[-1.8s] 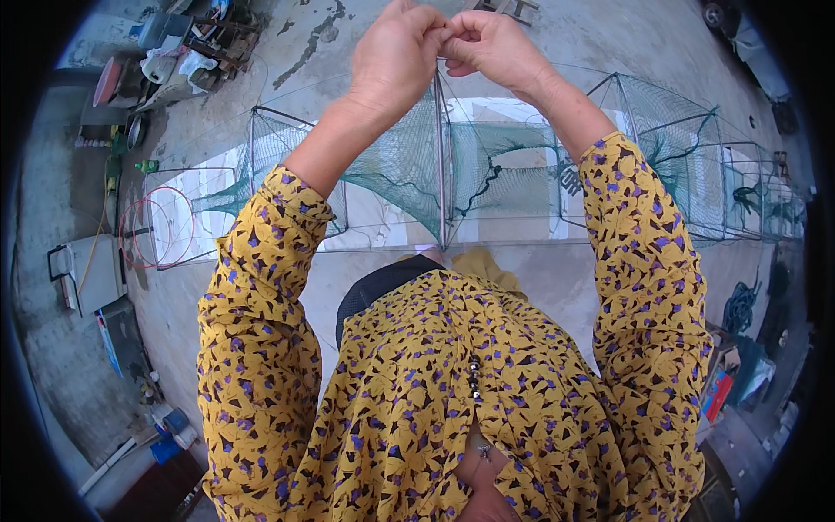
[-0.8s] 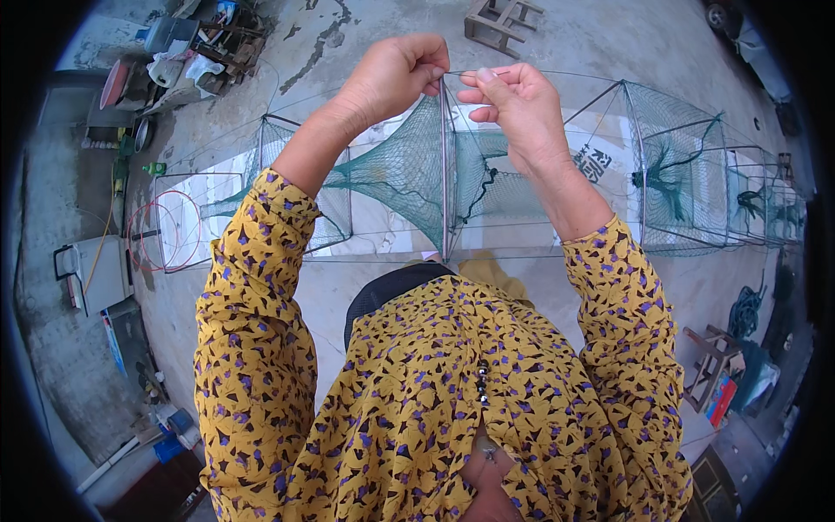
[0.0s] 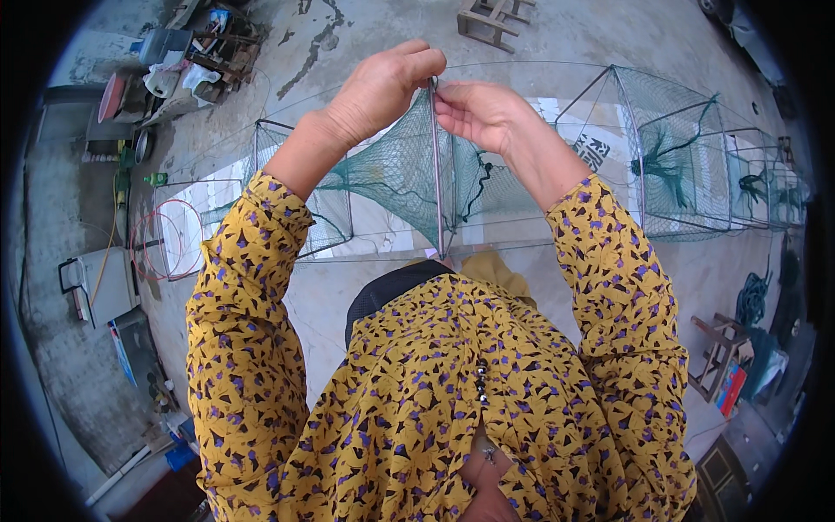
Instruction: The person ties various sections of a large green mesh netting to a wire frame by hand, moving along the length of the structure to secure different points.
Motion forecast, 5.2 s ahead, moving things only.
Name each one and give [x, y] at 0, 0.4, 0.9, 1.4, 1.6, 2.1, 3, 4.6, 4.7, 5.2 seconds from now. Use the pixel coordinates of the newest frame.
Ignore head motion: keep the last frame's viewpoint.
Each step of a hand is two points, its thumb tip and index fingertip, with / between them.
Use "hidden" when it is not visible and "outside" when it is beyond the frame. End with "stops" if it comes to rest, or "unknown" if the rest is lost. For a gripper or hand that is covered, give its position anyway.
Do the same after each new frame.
thin green twine: [434, 82] [434, 82] [438, 79] [440, 79] [436, 78] [447, 73] [441, 42] [443, 78] [443, 79] [450, 76]
left hand: [416, 76]/[430, 71] [418, 77]/[431, 72] [424, 80]/[433, 74] [426, 78]/[439, 73] [424, 78]/[437, 73] [425, 76]/[437, 69] [438, 50]/[428, 43] [440, 76]/[434, 69] [436, 73]/[432, 65] [443, 79]/[439, 60]
right hand: [438, 85]/[433, 90] [436, 87]/[435, 92] [447, 79]/[447, 88] [446, 78]/[447, 84] [442, 76]/[443, 82] [457, 75]/[465, 75] [438, 18]/[448, 20] [446, 76]/[440, 88] stops

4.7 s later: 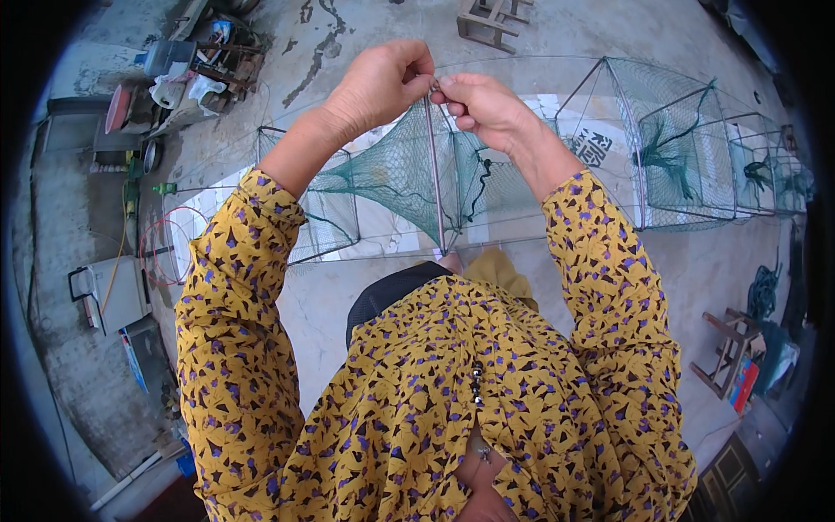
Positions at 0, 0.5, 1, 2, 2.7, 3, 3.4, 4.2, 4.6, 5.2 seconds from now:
green mesh netting section: [755, 172] [755, 172] [755, 172] [755, 172] [755, 172] [755, 172] [755, 172] [755, 172] [755, 172] [673, 170]
left hand: [427, 81]/[423, 73] [434, 86]/[429, 67] [406, 48]/[397, 35] outside unknown
right hand: [437, 81]/[430, 93] [438, 79]/[428, 91] [433, 84]/[436, 86] [661, 291]/[656, 264] [711, 384]/[710, 371] [713, 371]/[712, 359] [746, 311]/[742, 301] [781, 175]/[783, 158] [761, 143]/[756, 130] [770, 153]/[765, 134]

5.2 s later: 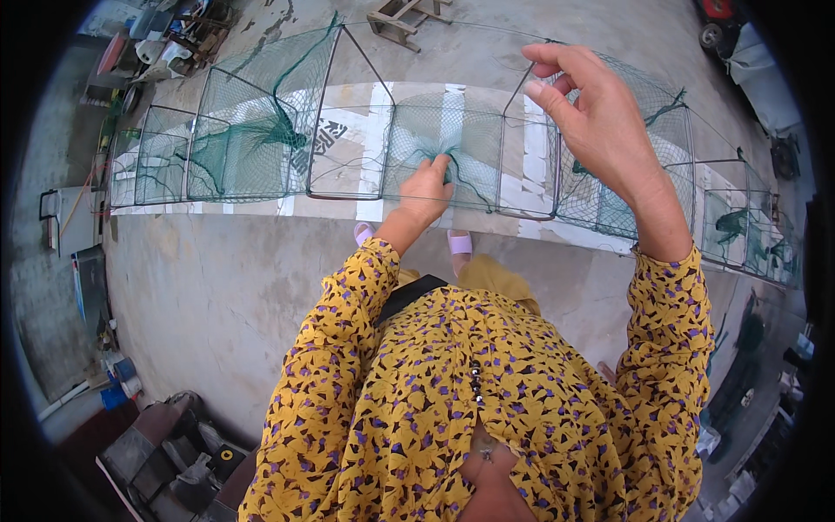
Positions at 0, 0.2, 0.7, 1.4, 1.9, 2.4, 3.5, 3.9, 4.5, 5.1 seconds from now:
green mesh netting section: [445, 157] [448, 158] [436, 153] [440, 165] [436, 156] [426, 153] [424, 168] stops
left hand: [445, 186]/[443, 160] [438, 152]/[433, 151] [417, 126]/[419, 132] [434, 137]/[401, 147] [402, 145]/[398, 144] [386, 123]/[382, 118] [379, 117]/[380, 118] [369, 114]/[371, 120] stops
right hand: [535, 86]/[535, 57] [474, 122]/[468, 103] [458, 157]/[441, 143] [465, 153]/[464, 147] [486, 136]/[482, 137] [481, 135]/[479, 133] [454, 141]/[455, 138] [486, 143]/[488, 136] [478, 142]/[483, 135] [479, 142]/[484, 136]

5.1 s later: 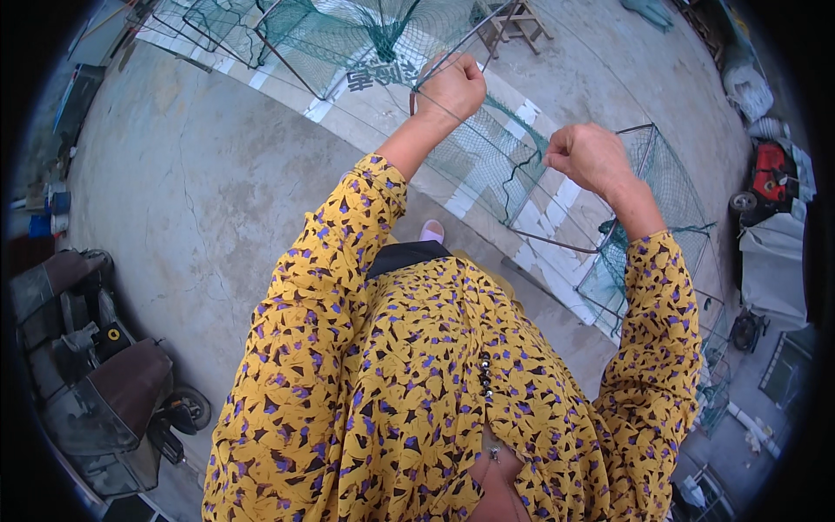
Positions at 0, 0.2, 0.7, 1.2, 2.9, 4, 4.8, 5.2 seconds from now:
thin green twine: hidden hidden [532, 136] [533, 140] [696, 182] [529, 155] [532, 159] [531, 163]
left hand: [475, 74]/[472, 81] [477, 78]/[473, 78] [533, 163]/[530, 145] [527, 150]/[525, 142] [518, 148]/[517, 146] [523, 149]/[522, 149] [529, 159]/[528, 157] [527, 163]/[524, 161]
right hand: [554, 161]/[560, 158] [553, 158]/[559, 156] [544, 150]/[542, 147] [541, 151]/[544, 146] unknown

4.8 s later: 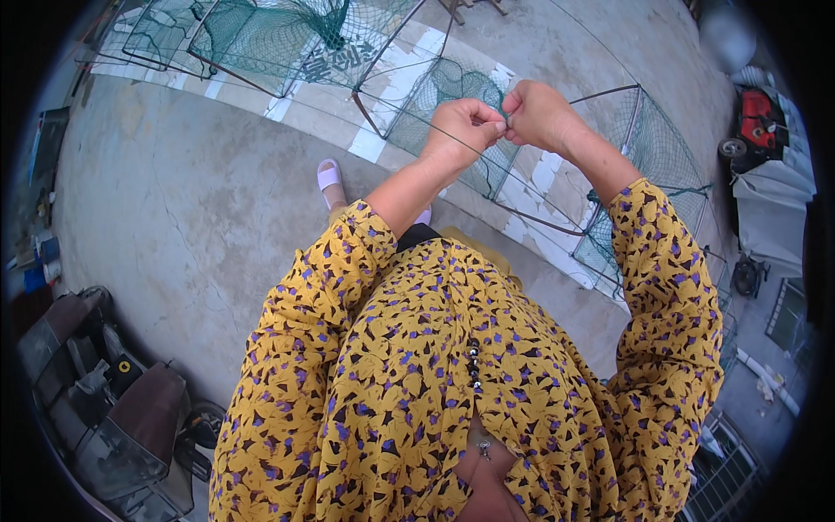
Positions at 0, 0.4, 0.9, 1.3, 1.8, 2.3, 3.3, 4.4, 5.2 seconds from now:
green mesh netting section: [475, 125] [476, 122] [487, 148] [487, 142] [465, 120] [461, 112] stops
thin green twine: [505, 124] [505, 128] [515, 96] [516, 66] [566, 71] [537, 117] [548, 94] [546, 60] [520, 126]
left hand: [502, 125]/[500, 123] [500, 129]/[497, 127] [485, 60]/[505, 49] [495, 80]/[501, 70] [517, 138]/[522, 124] [508, 134]/[509, 130] [535, 141]/[519, 138] [517, 123]/[504, 122] [511, 126]/[510, 120]
right hand: [505, 126]/[510, 112] [506, 128]/[507, 110] [523, 111]/[515, 107] [545, 76]/[547, 87] [604, 5]/[587, 6] [553, 90]/[569, 86] [538, 28]/[541, 40] [583, 24]/[583, 24] [547, 117]/[534, 113]

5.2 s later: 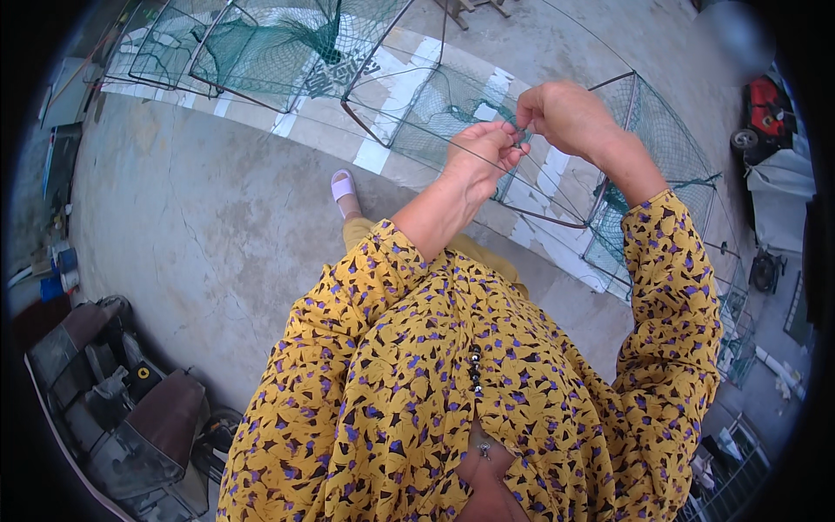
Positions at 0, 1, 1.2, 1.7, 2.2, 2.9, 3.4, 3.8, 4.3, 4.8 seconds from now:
thin green twine: [521, 134] [510, 138] [512, 140] [511, 132] [517, 130] [529, 129] [542, 182] [567, 155] [579, 122] [605, 84]
left hand: [512, 135]/[511, 128] [504, 133]/[502, 135] [518, 144]/[516, 141] [507, 130]/[521, 150] [517, 136]/[523, 157] [530, 149]/[520, 139] [531, 154]/[534, 138] [528, 134]/[524, 128] [528, 127]/[525, 119] [589, 101]/[587, 105]
right hand: [546, 124]/[533, 120] [520, 139]/[524, 129] [521, 152]/[525, 146] [535, 149]/[519, 142] [522, 123]/[526, 124] [541, 124]/[549, 122] [575, 229]/[580, 226] [608, 191]/[611, 193] [632, 87]/[620, 90] [660, 62]/[655, 59]

